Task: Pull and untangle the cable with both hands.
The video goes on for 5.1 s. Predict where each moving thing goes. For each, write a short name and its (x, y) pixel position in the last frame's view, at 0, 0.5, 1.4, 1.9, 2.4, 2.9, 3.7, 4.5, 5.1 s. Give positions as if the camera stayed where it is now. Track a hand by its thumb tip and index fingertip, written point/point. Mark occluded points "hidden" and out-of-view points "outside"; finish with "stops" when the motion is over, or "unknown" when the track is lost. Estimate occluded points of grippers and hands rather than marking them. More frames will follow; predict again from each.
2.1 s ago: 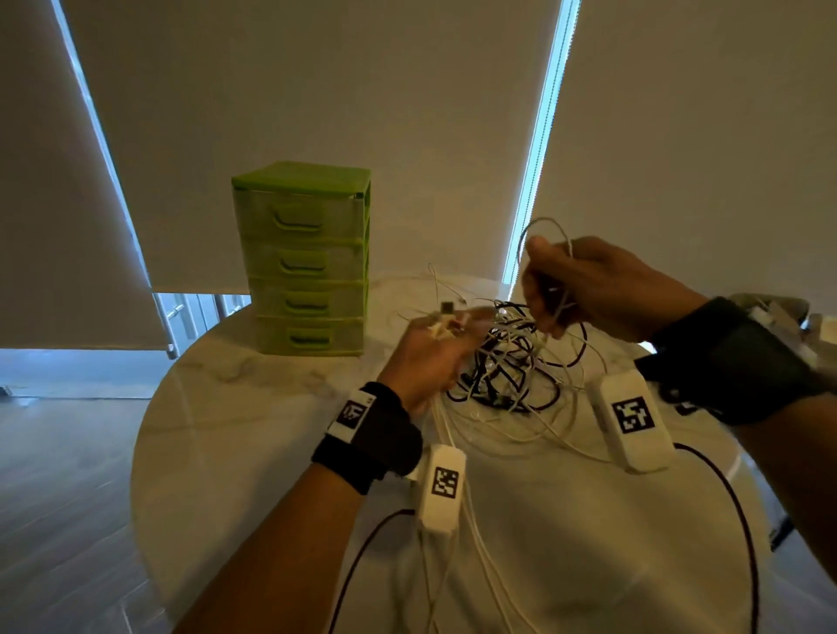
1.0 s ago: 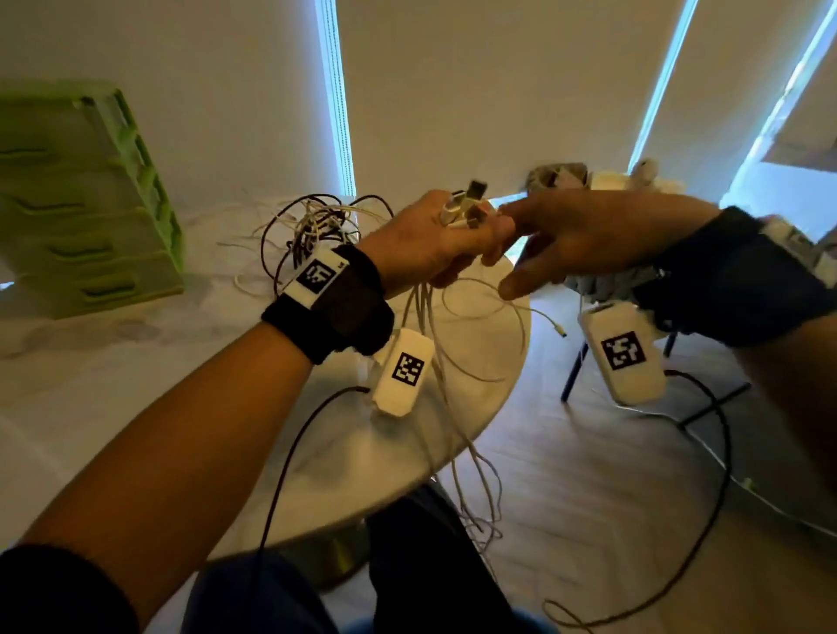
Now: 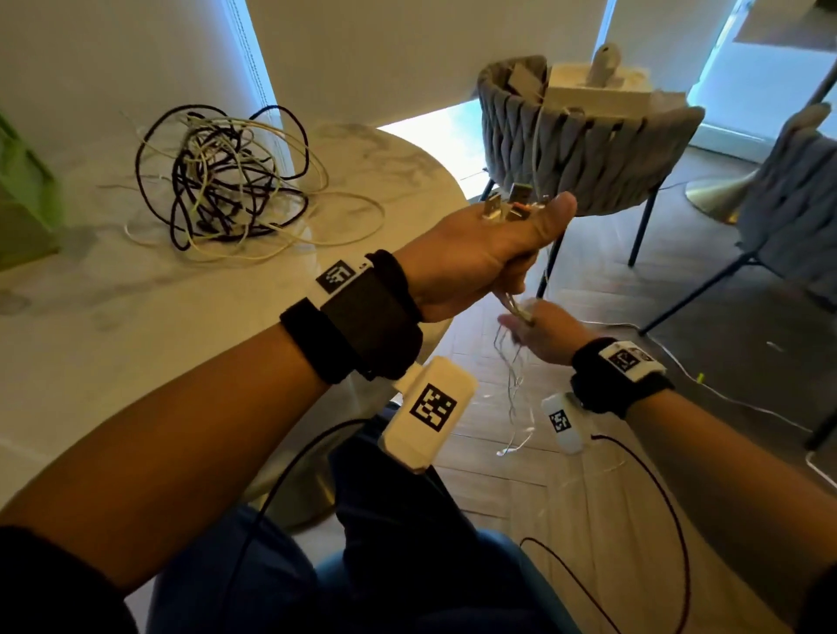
bundle of white cables: (513, 303) (452, 296) (400, 285) (354, 271) (153, 258) (75, 275) (68, 266) (84, 277) (30, 237)
tangle of black and white cables: (225, 180) (225, 180) (225, 180) (225, 180) (225, 180) (225, 180) (132, 169) (146, 185) (112, 212)
white USB cable: hidden hidden hidden hidden hidden hidden outside (5, 4) outside
left hand: (559, 203)/(513, 255) (480, 232)/(483, 206) (403, 190)/(400, 188) (324, 172)/(324, 185) outside outside outside (18, 193)/(19, 179) outside
right hand: (498, 314)/(516, 340) (501, 181)/(484, 171) (342, 141)/(343, 114) (271, 133)/(260, 148) (165, 170)/(164, 188) (140, 258)/(150, 237) outside (36, 7)/(59, 10) (32, 194)/(47, 189)

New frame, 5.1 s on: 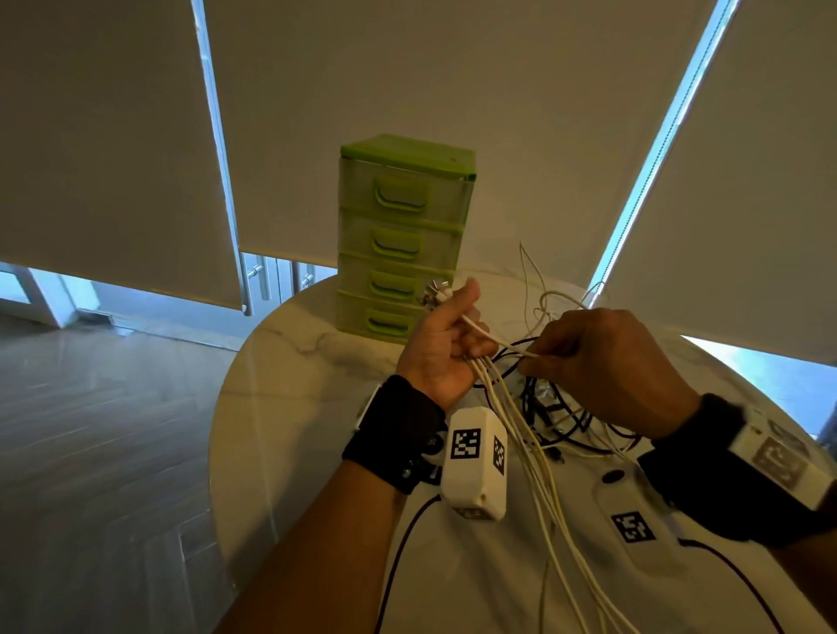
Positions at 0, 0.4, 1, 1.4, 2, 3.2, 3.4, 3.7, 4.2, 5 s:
bundle of white cables: (497, 392) (482, 387) (581, 467) (515, 381) (506, 349) (484, 404) (575, 460) outside outside outside
tangle of black and white cables: (562, 405) (570, 401) (596, 405) (558, 398) (588, 341) stops
white USB cable: (504, 344) (511, 352) (683, 242) (574, 182) (513, 145) (797, 447) outside outside outside hidden
left hand: (478, 286)/(472, 305) (439, 268)/(445, 313) (632, 257)/(631, 272) (528, 184)/(540, 207) (517, 123)/(538, 144) (568, 308)/(580, 316) (668, 341)/(678, 374) outside outside outside
right hand: (516, 360)/(523, 357) (548, 394)/(540, 381) (653, 181)/(659, 140) (563, 423)/(558, 367) (546, 265)/(540, 253) (743, 343)/(699, 352) outside outside outside outside

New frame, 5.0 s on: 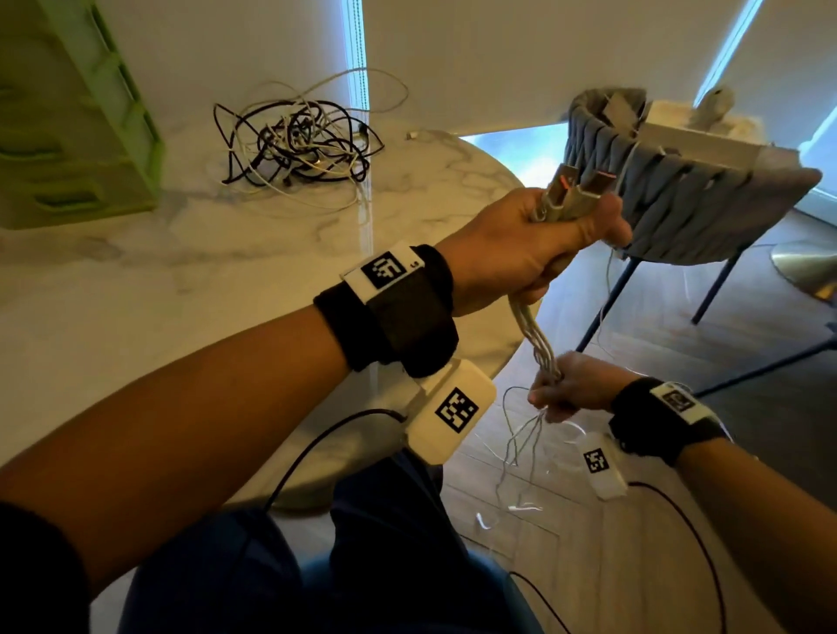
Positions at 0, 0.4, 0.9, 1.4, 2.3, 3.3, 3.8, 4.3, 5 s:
bundle of white cables: (534, 333) (512, 335) (513, 325) (502, 324) (508, 340) (519, 298) (474, 263) (313, 271) (224, 260)
tangle of black and white cables: (298, 141) (298, 141) (298, 141) (298, 141) (298, 141) (298, 141) (298, 141) (298, 141) (254, 153)
left hand: (600, 205)/(614, 247) (588, 227)/(543, 243) (532, 252)/(543, 241) (515, 229)/(539, 220) (580, 232)/(549, 256) (565, 142)/(520, 187) (461, 116)/(459, 144) (260, 136)/(229, 151) (156, 146)/(169, 147)
right hand: (530, 400)/(535, 404) (517, 428)/(515, 430) (535, 168)/(509, 161) (498, 186)/(489, 180) (595, 221)/(580, 199) (526, 398)/(522, 379) (426, 97)/(414, 30) (198, 64)/(211, 92) (254, 132)/(258, 134)

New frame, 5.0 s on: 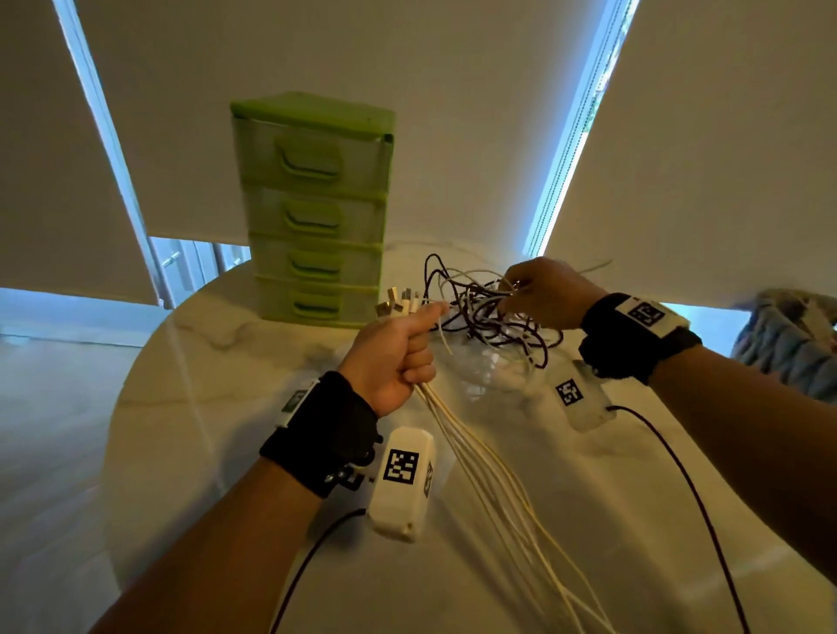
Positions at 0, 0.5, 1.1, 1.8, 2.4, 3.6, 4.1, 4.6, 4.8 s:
bundle of white cables: (458, 431) (440, 429) (428, 425) (430, 431) (431, 434) (457, 383) (483, 367) (481, 369) (462, 362)
tangle of black and white cables: (487, 311) (459, 331) (461, 334) (462, 335) (468, 336) (542, 373) stops
black cable: hidden hidden hidden hidden hidden (480, 276) (476, 304) (513, 339) (517, 316)
left hand: (435, 307)/(447, 312) (405, 302)/(404, 323) (405, 297)/(386, 323) (409, 304)/(392, 326) (413, 303)/(388, 332) (428, 218)/(451, 230) (486, 222)/(494, 234) (476, 232)/(487, 222) (468, 227)/(480, 198)
right hand: (499, 298)/(501, 299) (558, 335)/(547, 334) (525, 309)/(525, 308) (550, 327)/(555, 332) (557, 325)/(565, 327) (596, 306)/(606, 265) (493, 329)/(470, 337) (547, 363)/(537, 371) (591, 333)/(582, 350)

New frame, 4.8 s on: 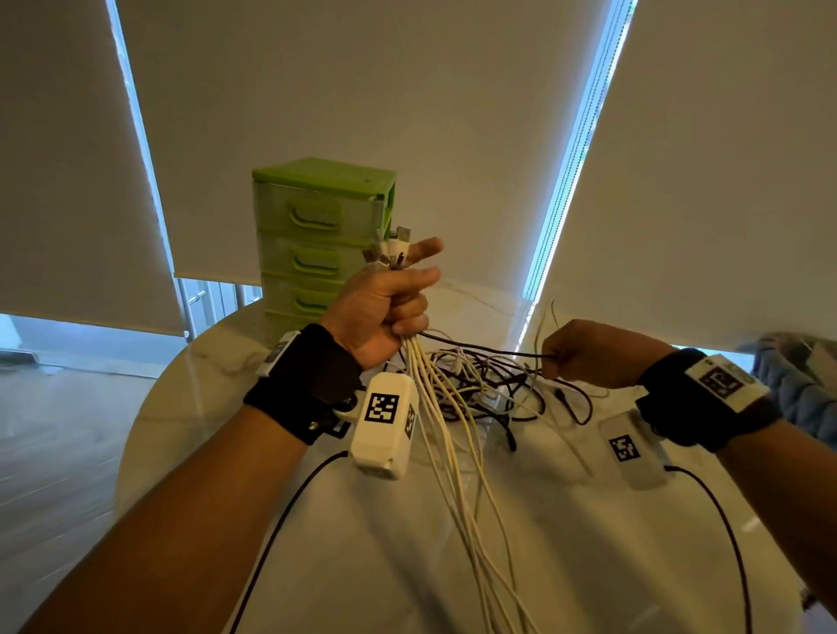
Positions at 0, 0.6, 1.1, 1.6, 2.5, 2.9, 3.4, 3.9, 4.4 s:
bundle of white cables: (429, 386) (456, 391) (405, 364) (417, 371) (419, 405) (403, 420) (420, 405) (353, 426) (397, 409)
tangle of black and white cables: (477, 386) (477, 386) (507, 370) (503, 373) (473, 378) (511, 313) (463, 381) (541, 369) (534, 414)
black cable: (484, 348) (546, 240) (450, 214) (478, 227) (286, 244) (265, 239) (299, 285) (372, 284) (408, 250)
left hand: (433, 271)/(445, 247) (494, 276)/(495, 287) (405, 214)/(418, 227) (428, 232)/(436, 242) (403, 235)/(421, 253) (360, 224)/(378, 239) (419, 249)/(436, 264) (308, 243)/(326, 253) (379, 220)/(403, 226)
right hand: (559, 366)/(550, 381) (506, 270)/(520, 223) (538, 339)/(537, 339) (486, 335)/(480, 317) (492, 335)/(515, 363) (599, 281)/(617, 313) (414, 369)/(426, 351) (597, 327)/(590, 329) (486, 337)/(492, 353)

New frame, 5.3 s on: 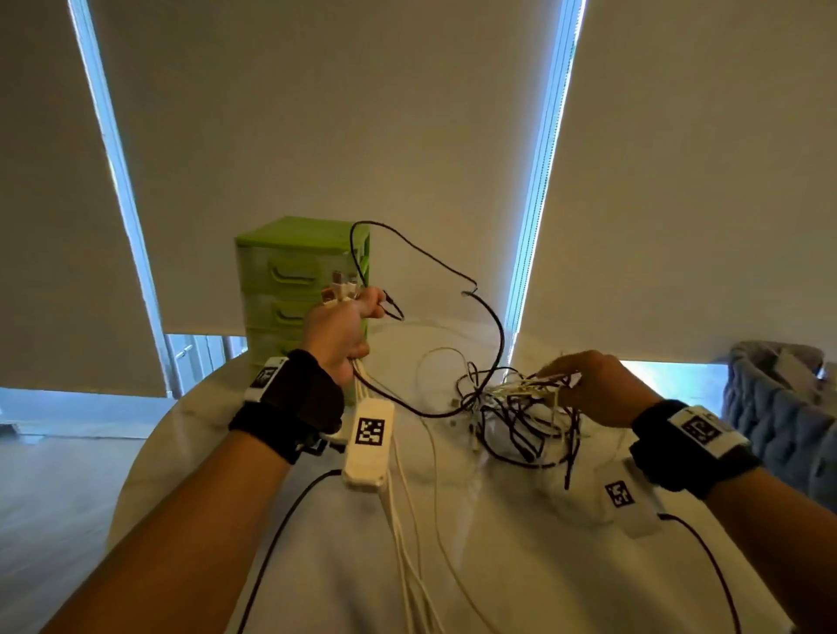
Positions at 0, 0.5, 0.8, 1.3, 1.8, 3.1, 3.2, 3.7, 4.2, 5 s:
bundle of white cables: (392, 457) (412, 435) (421, 484) outside outside outside outside outside outside outside
tangle of black and white cables: (521, 412) (600, 513) stops
black cable: (458, 275) (499, 569) (515, 607) outside outside hidden hidden hidden hidden hidden
left hand: (371, 293)/(380, 299) (483, 343)/(485, 365) (478, 367)/(492, 373) (534, 437)/(546, 459) (723, 611)/(751, 600) outside outside outside outside outside
right hand: (548, 396)/(537, 380) (467, 365)/(449, 320) (517, 350)/(499, 311) (495, 448)/(494, 380) outside outside outside outside outside/(708, 608) outside

